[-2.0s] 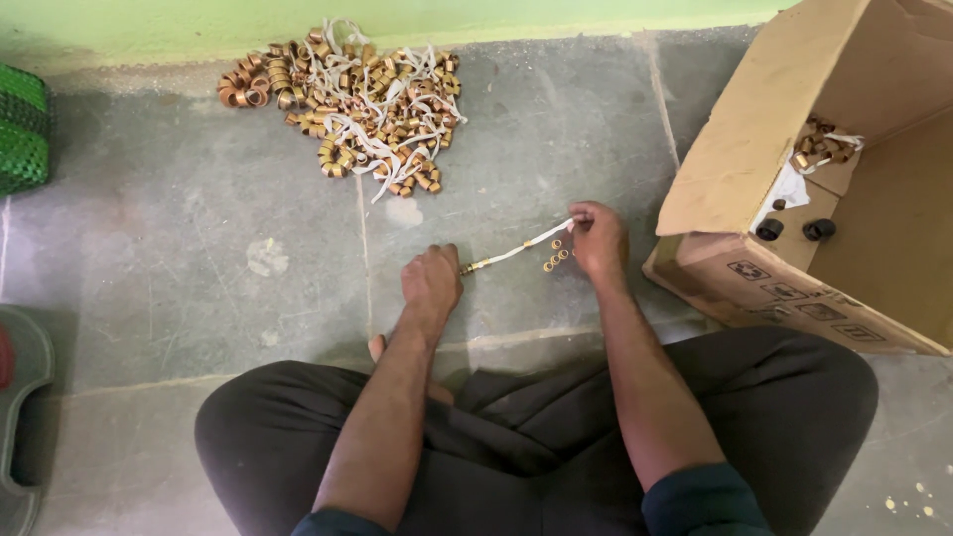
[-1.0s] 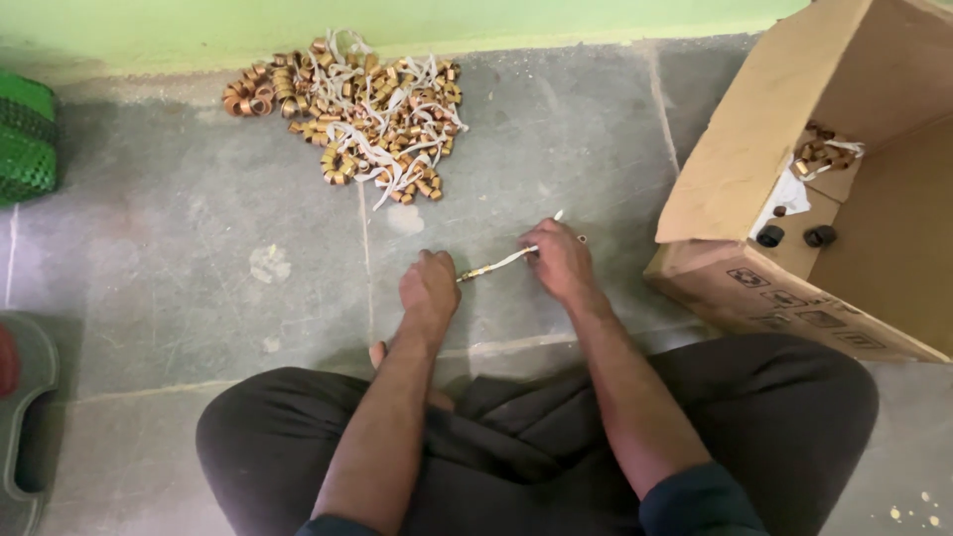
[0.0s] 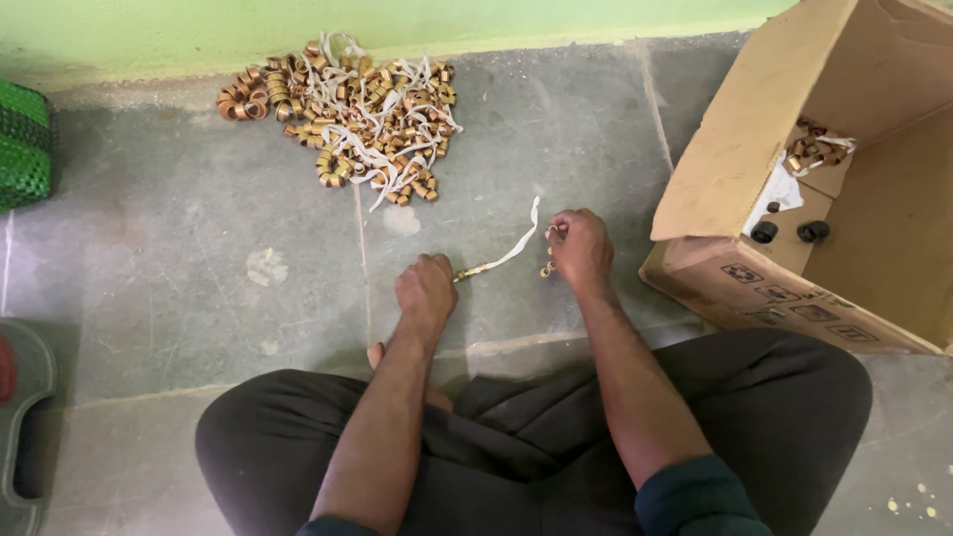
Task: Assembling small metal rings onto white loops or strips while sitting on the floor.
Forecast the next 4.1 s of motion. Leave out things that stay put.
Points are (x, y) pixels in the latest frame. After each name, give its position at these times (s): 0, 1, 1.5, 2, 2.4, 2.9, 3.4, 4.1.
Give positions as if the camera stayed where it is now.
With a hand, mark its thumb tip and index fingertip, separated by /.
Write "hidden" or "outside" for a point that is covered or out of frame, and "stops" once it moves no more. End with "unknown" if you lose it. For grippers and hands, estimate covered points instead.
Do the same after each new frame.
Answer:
white fabric strip: (517, 249) (520, 243) (519, 240) (512, 240) (508, 248) (517, 240) (499, 236) (495, 222)
small brass ring: (471, 271) (481, 269) (478, 274) (585, 201) (529, 253) stops
small brass ring: hidden hidden hidden (470, 275) (467, 263) (467, 269) (547, 209) (529, 238)
left hand: (442, 277)/(440, 273) (464, 276)/(460, 260) (463, 279)/(460, 271) (461, 281)/(460, 272) (453, 274)/(453, 263) (454, 271)/(460, 263) (440, 269)/(446, 261) (445, 262)/(443, 257)
right hand: (549, 233)/(554, 225) (486, 278)/(475, 260) (487, 279)/(480, 268) (586, 200)/(594, 191) (526, 254)/(524, 246) (476, 273)/(469, 257) (541, 214)/(547, 206) (530, 242)/(525, 229)

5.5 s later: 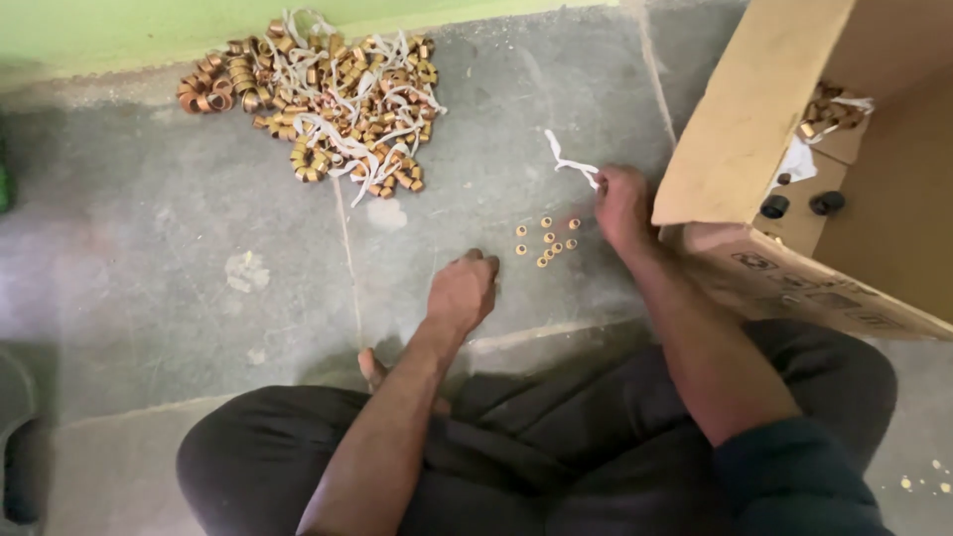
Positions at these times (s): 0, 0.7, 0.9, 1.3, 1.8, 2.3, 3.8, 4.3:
white fabric strip: (578, 167) (585, 149) stops
small brass ring: (494, 278) (542, 235) (546, 232) (551, 244) (548, 250) (548, 246) (542, 242) (538, 234)
left hand: (488, 281)/(489, 276) (539, 251)/(538, 224) (537, 247)/(543, 214) (540, 254)/(546, 234) (535, 259)/(539, 239) (536, 263)/(540, 232) (540, 255)/(533, 235) (540, 250)/(536, 221)
right hand: (597, 184)/(596, 178) (560, 235)/(555, 214) (564, 239)/(562, 216) (563, 253)/(565, 228) (559, 258)/(563, 224) (566, 254)/(573, 217) (566, 244)/(566, 216) (560, 237)/(558, 209)

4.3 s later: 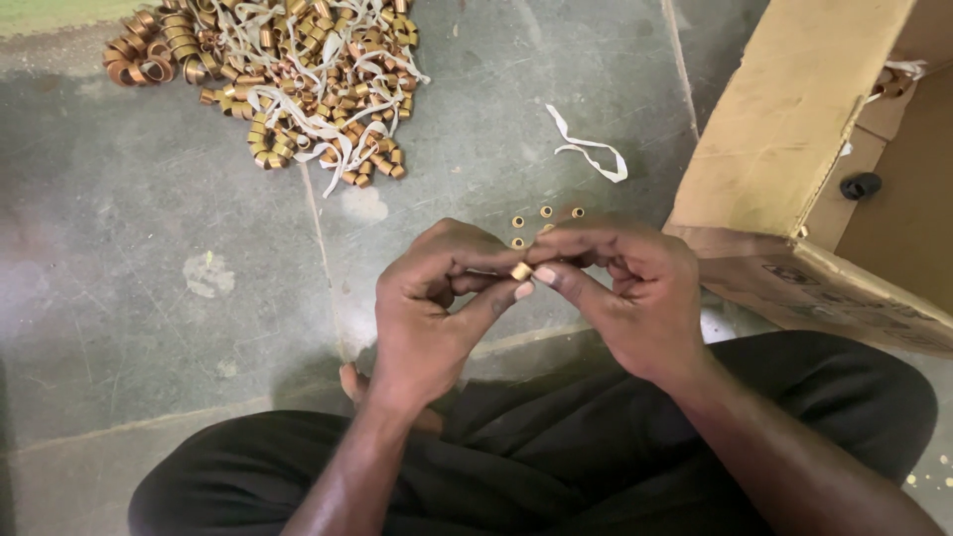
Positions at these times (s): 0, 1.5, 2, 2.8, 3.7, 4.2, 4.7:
small brass ring: (578, 211) hidden hidden hidden hidden (579, 213) (524, 220)
small brass ring: (521, 271) (520, 249) (517, 254) (518, 253) (459, 251) (452, 268) hidden
left hand: (524, 291)/(519, 258) (504, 270)/(503, 248) (504, 275)/(500, 252) (506, 277)/(504, 258) (459, 253)/(463, 244) (438, 255)/(448, 249) (472, 242)/(472, 225)
right hand: (550, 273)/(548, 238) (532, 270)/(539, 233) (532, 272)/(543, 236) (536, 272)/(543, 235) (559, 232)/(550, 215) (593, 228)/(580, 221) (530, 233)/(529, 214)

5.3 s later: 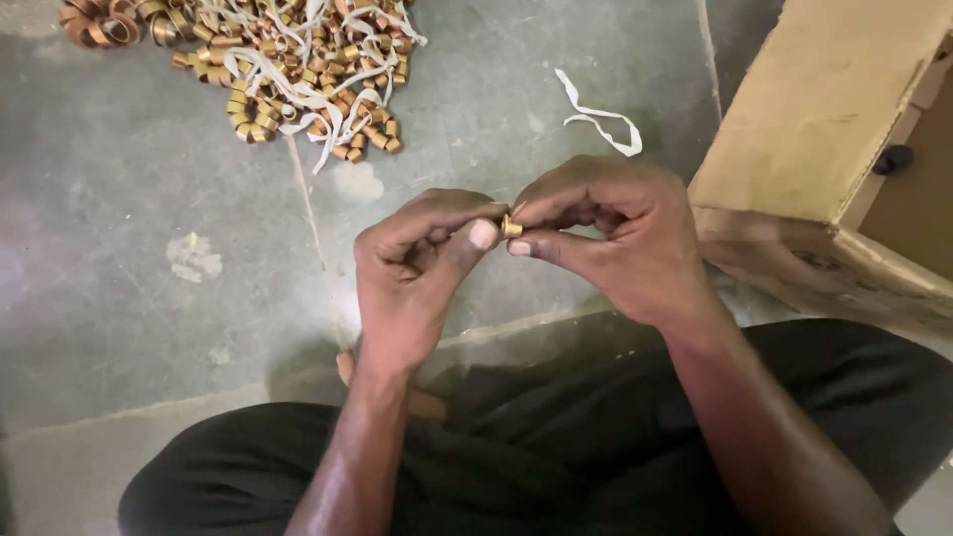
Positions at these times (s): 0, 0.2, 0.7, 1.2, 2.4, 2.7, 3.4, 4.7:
small brass ring: (512, 228) (512, 221) (489, 225) (467, 247) hidden hidden hidden hidden
left hand: (492, 237)/(494, 213) (494, 235)/(495, 207) (477, 229)/(487, 207) (470, 250)/(467, 237) (506, 255)/(514, 218) (509, 276)/(516, 250) (407, 262)/(409, 250) (498, 290)/(502, 249)
right hand: (525, 241)/(527, 215) (520, 238)/(525, 206) (498, 230)/(500, 215) (554, 205)/(550, 187) (538, 227)/(525, 216) (529, 244)/(525, 231) (563, 227)/(567, 220) (593, 227)/(589, 220)

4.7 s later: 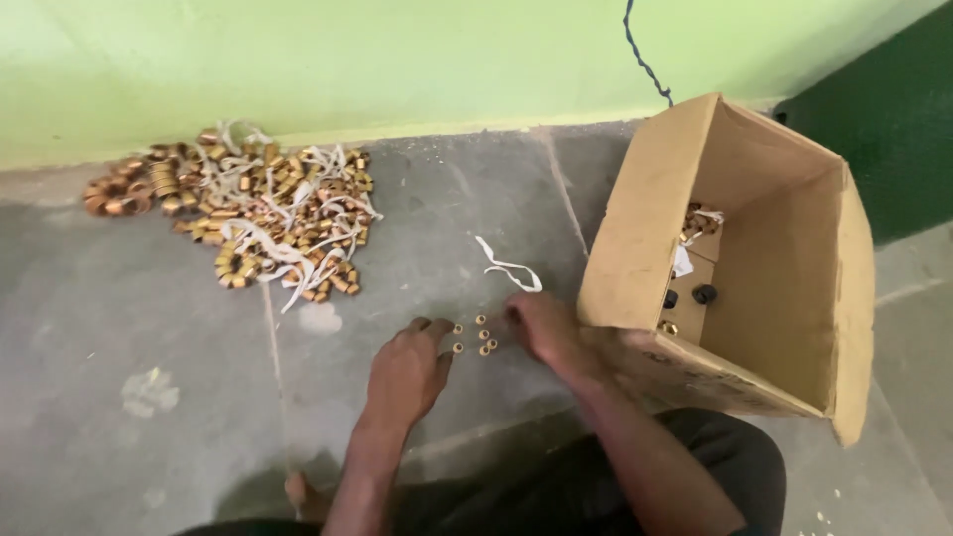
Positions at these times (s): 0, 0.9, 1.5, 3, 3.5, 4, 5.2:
small brass ring: (481, 319) hidden hidden hidden (480, 318) (453, 296) (439, 314)
small brass ring: (511, 316) (461, 318) (470, 320) (463, 318) hidden hidden hidden
left hand: (446, 360)/(448, 330) (461, 336)/(452, 316) (469, 332)/(468, 309) (462, 330)/(458, 318) (425, 358)/(425, 354) (441, 326)/(434, 319) (432, 319)/(432, 302)
right hand: (511, 319)/(508, 315) (474, 320)/(464, 311) (483, 316)/(473, 318) (469, 322)/(464, 312) (484, 323)/(486, 319) (468, 302)/(459, 290) (446, 326)/(452, 305)

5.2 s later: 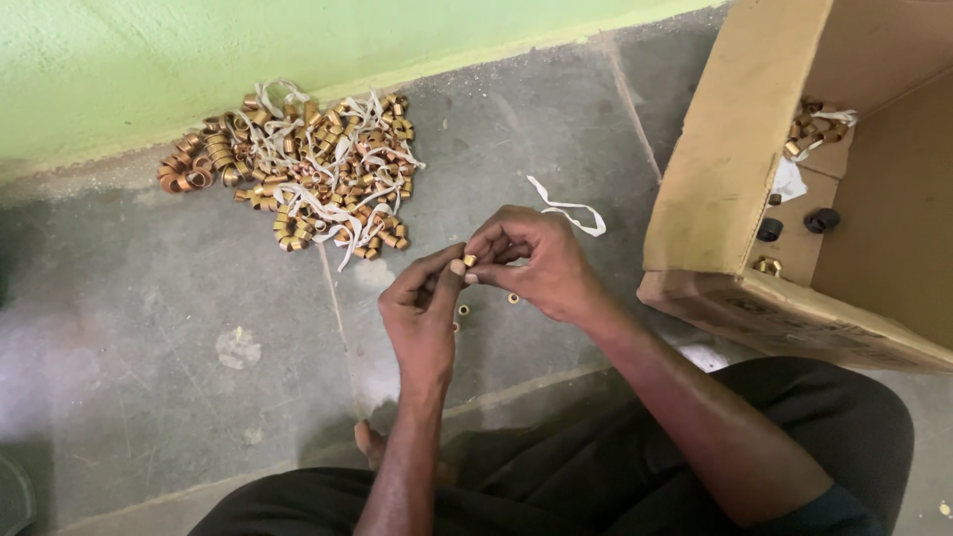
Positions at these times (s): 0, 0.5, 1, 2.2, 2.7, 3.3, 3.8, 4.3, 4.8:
small brass ring: (469, 259) (470, 260) (469, 262) (438, 299) hidden hidden hidden hidden hidden
small brass ring: (512, 298) (512, 298) (512, 298) hidden (476, 268) (472, 266) (465, 268) (439, 307) hidden
small brass ring: (533, 281) (533, 281) (533, 281) (533, 281) (533, 281) (533, 281) (533, 281) (527, 282) (481, 256)
left hand: (456, 267)/(457, 248) (460, 263)/(463, 250) (455, 259)/(465, 259) (439, 298)/(442, 279) (476, 271)/(476, 258) (480, 273)/(473, 256) (480, 274)/(475, 245) (441, 300)/(447, 298) (468, 269)/(465, 254)
right hand: (470, 275)/(475, 251) (474, 275)/(479, 253) (476, 273)/(478, 253) (533, 289)/(529, 282) (497, 275)/(486, 255) (496, 269)/(486, 244) (488, 260)/(490, 247) (530, 268)/(523, 263) (489, 261)/(479, 247)

